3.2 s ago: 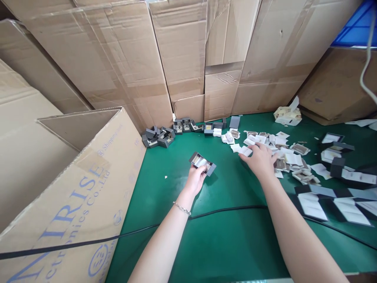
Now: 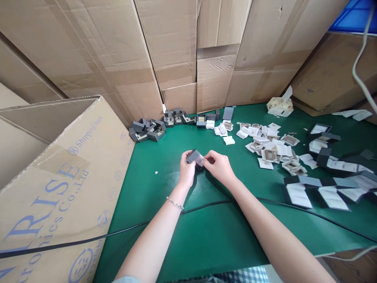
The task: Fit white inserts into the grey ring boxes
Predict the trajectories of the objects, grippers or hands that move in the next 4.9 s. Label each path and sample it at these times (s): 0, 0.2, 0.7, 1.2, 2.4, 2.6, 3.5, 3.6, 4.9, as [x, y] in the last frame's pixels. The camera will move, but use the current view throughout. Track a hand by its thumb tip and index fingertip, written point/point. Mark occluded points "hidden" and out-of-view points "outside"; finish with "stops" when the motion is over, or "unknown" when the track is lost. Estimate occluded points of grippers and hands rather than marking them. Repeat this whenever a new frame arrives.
flat white lid insert: [200, 160] [198, 160] [197, 160] [197, 158] [199, 150] stops
white ring cushion insert: hidden hidden hidden hidden hidden hidden [200, 150] [197, 155] [188, 164]
left hand: [196, 162]/[192, 154] [196, 161]/[192, 153] [195, 157]/[190, 152] [197, 159]/[192, 151] [195, 159]/[192, 149] [193, 158]/[191, 149] [184, 158]/[186, 154] [180, 153]/[188, 152] [179, 152]/[189, 159]
right hand: [206, 161]/[206, 163] [204, 160]/[203, 164] [201, 157]/[202, 159] [202, 158]/[202, 151] [215, 139]/[215, 132] [238, 135]/[240, 125] [199, 156]/[202, 143] [195, 161]/[197, 148] [189, 170]/[184, 157]

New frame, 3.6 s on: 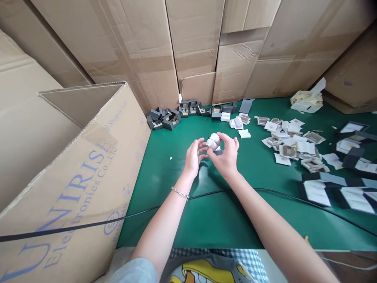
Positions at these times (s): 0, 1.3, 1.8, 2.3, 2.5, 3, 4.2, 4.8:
grey ring box: [217, 151] [217, 151] [217, 151] [217, 151] [217, 151] [217, 151] [217, 151] [223, 143]
white ring cushion insert: [213, 142] [203, 150] [207, 152] [213, 147] [211, 149] [205, 149] [232, 137] [216, 143]
left hand: [197, 139]/[204, 139] [196, 139]/[204, 146] [202, 141]/[207, 149] [205, 143]/[210, 143] [203, 140]/[212, 148] [197, 140]/[209, 146] [215, 152]/[207, 140] [218, 156]/[203, 136]
right hand: [210, 148]/[213, 136] [205, 155]/[201, 143] [209, 157]/[201, 145] [212, 153]/[208, 141] [210, 154]/[206, 142] [205, 156]/[204, 140] [230, 135]/[229, 135] [213, 147]/[216, 141]

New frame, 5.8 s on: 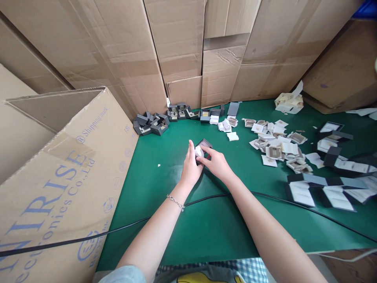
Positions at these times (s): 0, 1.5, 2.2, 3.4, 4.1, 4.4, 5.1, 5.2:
flat white lid insert: hidden hidden [200, 142] [198, 149] stops
white ring cushion insert: [199, 152] hidden hidden [194, 157] [196, 157] [197, 159] stops
left hand: [201, 162]/[189, 140] [206, 164]/[193, 141] [199, 157]/[184, 139] [202, 151]/[193, 144] [196, 150]/[193, 146] [197, 150]/[193, 146] [196, 148]/[199, 151] [197, 149]/[201, 151]
right hand: [199, 158]/[197, 149] [202, 154]/[199, 157] [194, 160]/[189, 150] [205, 150]/[202, 145] stops

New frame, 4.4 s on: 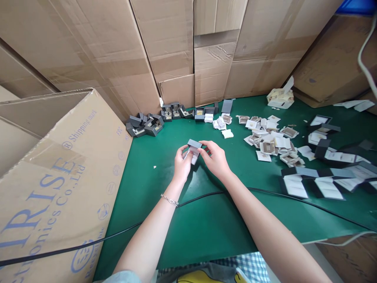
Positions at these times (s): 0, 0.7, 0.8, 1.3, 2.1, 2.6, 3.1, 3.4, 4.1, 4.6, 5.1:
grey ring box: [193, 151] [194, 154] [194, 154] [195, 153] [203, 152] [203, 154] [201, 154] [202, 156] stops
flat white lid insert: [194, 149] [194, 151] [195, 150] [194, 150] [204, 148] [202, 149] stops
white ring cushion insert: [193, 159] [194, 161] [195, 161] [195, 159] [205, 156] [205, 160] [203, 161] [202, 161] [200, 162] [201, 163] [204, 162]
left hand: [192, 150]/[188, 146] [192, 148]/[195, 150] [192, 148]/[196, 151] [195, 151]/[196, 148] [204, 164]/[209, 157] [205, 165]/[209, 160] [199, 163]/[207, 159] [207, 167]/[208, 160] [198, 155]/[192, 159] [199, 157]/[197, 162] [199, 155]/[194, 163]
right hand: [199, 149]/[197, 144] [200, 149]/[197, 143] [201, 148]/[198, 142] [202, 148]/[198, 142] [209, 142]/[206, 142] [208, 144]/[204, 145] [207, 145]/[203, 144] [206, 145]/[202, 144] [205, 145]/[201, 144] [204, 145]/[199, 144] [206, 144]/[200, 141]

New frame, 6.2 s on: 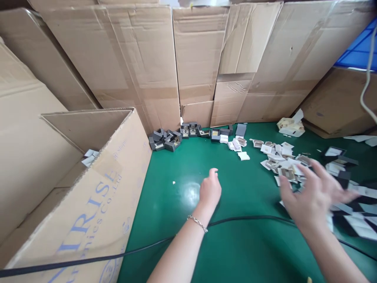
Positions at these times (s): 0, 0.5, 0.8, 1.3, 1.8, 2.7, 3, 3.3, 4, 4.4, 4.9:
grey ring box: [270, 190] [297, 202] stops
white ring cushion insert: [267, 194] [293, 205] stops
grey ring box: [173, 141] [172, 143] [170, 146] [213, 163] [231, 167] stops
flat white lid insert: [243, 156] [243, 156] [243, 156] [243, 156] [243, 156] [240, 157] [233, 158] [223, 163] [218, 171] [215, 167] [221, 166]
right hand: [277, 177]/[290, 162] [172, 149]/[177, 143] [172, 152]/[172, 149] [223, 170]/[218, 170] [238, 165]/[235, 164] [238, 160]/[247, 150] [233, 163]/[237, 153] [227, 169]/[224, 157] [222, 177]/[218, 163] [223, 170]/[220, 168] [228, 166]/[227, 168]

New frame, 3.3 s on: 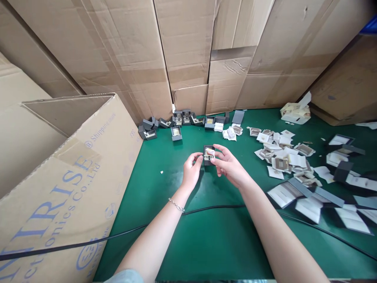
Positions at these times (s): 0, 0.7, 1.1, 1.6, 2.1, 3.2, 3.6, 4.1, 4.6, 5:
flat white lid insert: [210, 153] [205, 160] [203, 157] [210, 156] [213, 156] [212, 160] stops
left hand: [201, 156]/[202, 155] [204, 158]/[203, 160] [199, 155]/[199, 157] [202, 158]/[203, 159] [209, 167]/[209, 168] [206, 171]/[209, 170] [207, 171]/[209, 172] [211, 172]/[210, 169] [209, 170]/[209, 170] [209, 169]/[210, 168]
right hand: [211, 159]/[212, 147] [206, 167]/[205, 153] [209, 160]/[206, 158] [215, 156]/[215, 158] [218, 157]/[217, 157] [218, 162]/[215, 163] [217, 162]/[213, 161] stops

